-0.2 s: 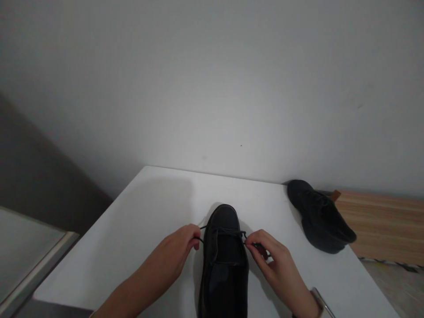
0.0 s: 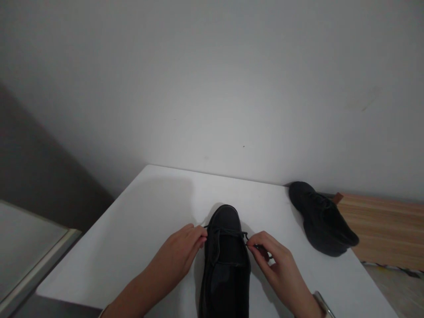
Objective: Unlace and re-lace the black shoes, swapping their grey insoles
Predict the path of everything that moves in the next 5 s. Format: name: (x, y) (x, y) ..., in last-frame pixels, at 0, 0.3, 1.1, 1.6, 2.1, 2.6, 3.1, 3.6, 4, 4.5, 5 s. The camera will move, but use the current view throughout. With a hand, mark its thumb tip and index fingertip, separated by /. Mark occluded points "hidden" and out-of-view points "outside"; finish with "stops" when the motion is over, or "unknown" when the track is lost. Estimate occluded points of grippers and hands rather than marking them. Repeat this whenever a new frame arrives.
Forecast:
black leather shoe: (225, 262) (225, 262) (225, 266) (227, 273) (225, 291) (225, 291) (225, 291) (225, 290) (225, 288) stops
black shoelace: (227, 231) (226, 232) (229, 234) (233, 241) (256, 270) (253, 261) (231, 243) (232, 247) (232, 245) (229, 246) (264, 304)
left hand: (202, 237)/(206, 245) (204, 238)/(206, 247) (218, 244)/(221, 237) (215, 247)/(225, 243) (215, 226)/(223, 235) (206, 230)/(202, 226) (213, 251)/(204, 276) (230, 271)/(220, 303) (229, 277)/(214, 310) (208, 259)/(203, 286) (261, 306)/outside
right hand: (252, 245)/(248, 252) (251, 246)/(248, 251) (250, 251)/(243, 243) (248, 250)/(236, 249) (295, 248)/(289, 250) (300, 234)/(295, 228) (255, 264)/(259, 284) (251, 283)/(265, 308) (252, 289)/(266, 307) (259, 269)/(266, 290) (258, 273)/(246, 288)

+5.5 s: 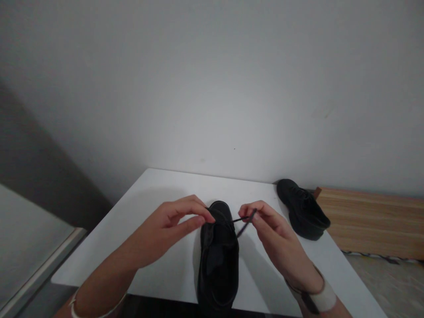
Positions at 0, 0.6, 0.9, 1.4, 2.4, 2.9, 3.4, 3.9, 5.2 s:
black shoelace: (234, 222) (220, 226) (220, 227) (222, 226) (223, 227) (223, 226) (223, 226) (224, 227) (239, 233)
left hand: (206, 215)/(213, 223) (151, 190)/(148, 175) (154, 198)/(159, 199) (202, 230)/(200, 235) (209, 232)/(214, 233) (210, 231)/(211, 237) (206, 232)/(211, 234) (214, 239)/(217, 236) (213, 213)/(217, 219)
right hand: (253, 213)/(248, 216) (309, 209)/(299, 207) (296, 216)/(289, 212) (240, 235)/(241, 241) (237, 236)/(235, 239) (237, 234)/(239, 233) (237, 235)/(235, 236) (236, 244)/(229, 235) (255, 220)/(249, 223)

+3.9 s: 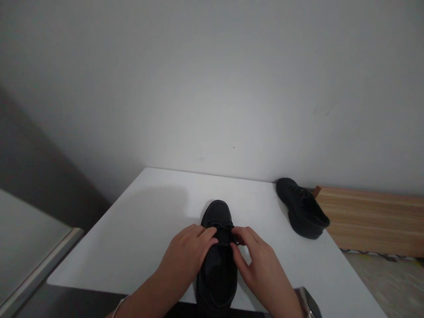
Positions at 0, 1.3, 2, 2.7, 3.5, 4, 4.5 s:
black shoelace: (223, 227) (238, 234) (223, 231) (221, 231) (222, 232) (231, 241) (219, 232)
left hand: (213, 239)/(216, 236) (211, 214)/(215, 219) (208, 242)/(203, 253) (221, 258)/(213, 278) (216, 242)/(211, 263) (233, 248)/(231, 261) (190, 208)/(194, 196)
right hand: (235, 244)/(228, 235) (254, 220)/(248, 223) (237, 243)/(240, 256) (236, 269)/(241, 290) (234, 247)/(238, 265) (226, 241)/(222, 238) (268, 221)/(261, 223)

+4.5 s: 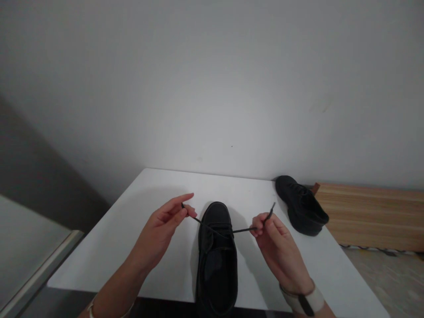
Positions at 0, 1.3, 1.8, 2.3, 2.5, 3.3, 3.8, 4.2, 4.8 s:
black leather shoe: (217, 259) (217, 259) (218, 259) (216, 269) stops
black shoelace: (218, 231) (220, 233) (223, 235) (225, 233) (230, 236) (222, 234) (222, 238) (215, 242) hidden
left hand: (188, 208)/(192, 196) (204, 240)/(209, 243) (208, 251)/(218, 243) (217, 243)/(222, 254) (220, 231)/(223, 242) (230, 234)/(220, 229) (222, 240)/(225, 238) (229, 245)/(229, 257) (223, 245)/(229, 249)
right hand: (266, 219)/(259, 222) (238, 242)/(235, 245) (237, 252)/(226, 237) (235, 245)/(227, 249) (245, 229)/(238, 234) (225, 233)/(223, 234) (231, 234)/(233, 222) (217, 234)/(214, 230) (226, 239)/(217, 238)

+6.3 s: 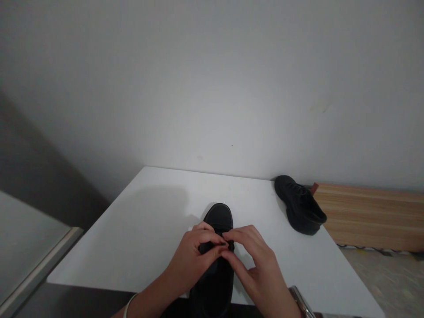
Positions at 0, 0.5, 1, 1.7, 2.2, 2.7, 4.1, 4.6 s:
black leather shoe: (216, 267) (216, 267) (216, 267) (216, 267) (216, 267) (255, 227) (274, 202) (274, 202)
black shoelace: (225, 244) (225, 248) (224, 244) (223, 240) (219, 239) (251, 210) (277, 192) (277, 192)
left hand: (225, 246)/(229, 250) (220, 252)/(225, 253) (224, 243)/(232, 253) (215, 243)/(216, 252) (197, 246)/(199, 233) (213, 269)/(215, 238) (215, 276)/(227, 257) (217, 278)/(228, 257)
right hand: (225, 251)/(222, 243) (234, 253)/(227, 256) (229, 239)/(223, 240) (231, 239)/(231, 243) (232, 254)/(237, 237) (271, 220)/(264, 212) (233, 273)/(224, 252) (234, 275)/(224, 252)

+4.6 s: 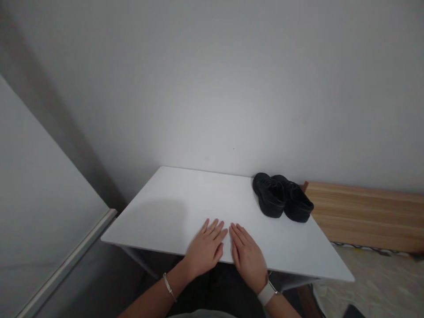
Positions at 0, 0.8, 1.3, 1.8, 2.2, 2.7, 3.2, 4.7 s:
black leather shoe: (268, 195) (268, 195) (268, 195) (268, 195) (268, 195) (268, 195) (267, 193) (223, 217)
black shoelace: (271, 186) (271, 186) (271, 186) (271, 186) (271, 186) (271, 186) (272, 185) (227, 210)
left hand: (221, 245)/(230, 231) (214, 243)/(225, 229) (213, 241)/(223, 231) (209, 241)/(223, 231) (205, 242)/(223, 231) (207, 242)/(223, 232) (206, 247)/(222, 234) (222, 212)/(228, 209)
right hand: (235, 245)/(226, 228) (239, 248)/(228, 229) (238, 244)/(228, 233) (240, 246)/(229, 233) (241, 245)/(229, 233) (239, 244)/(228, 229) (270, 202)/(274, 189) (232, 221)/(227, 218)

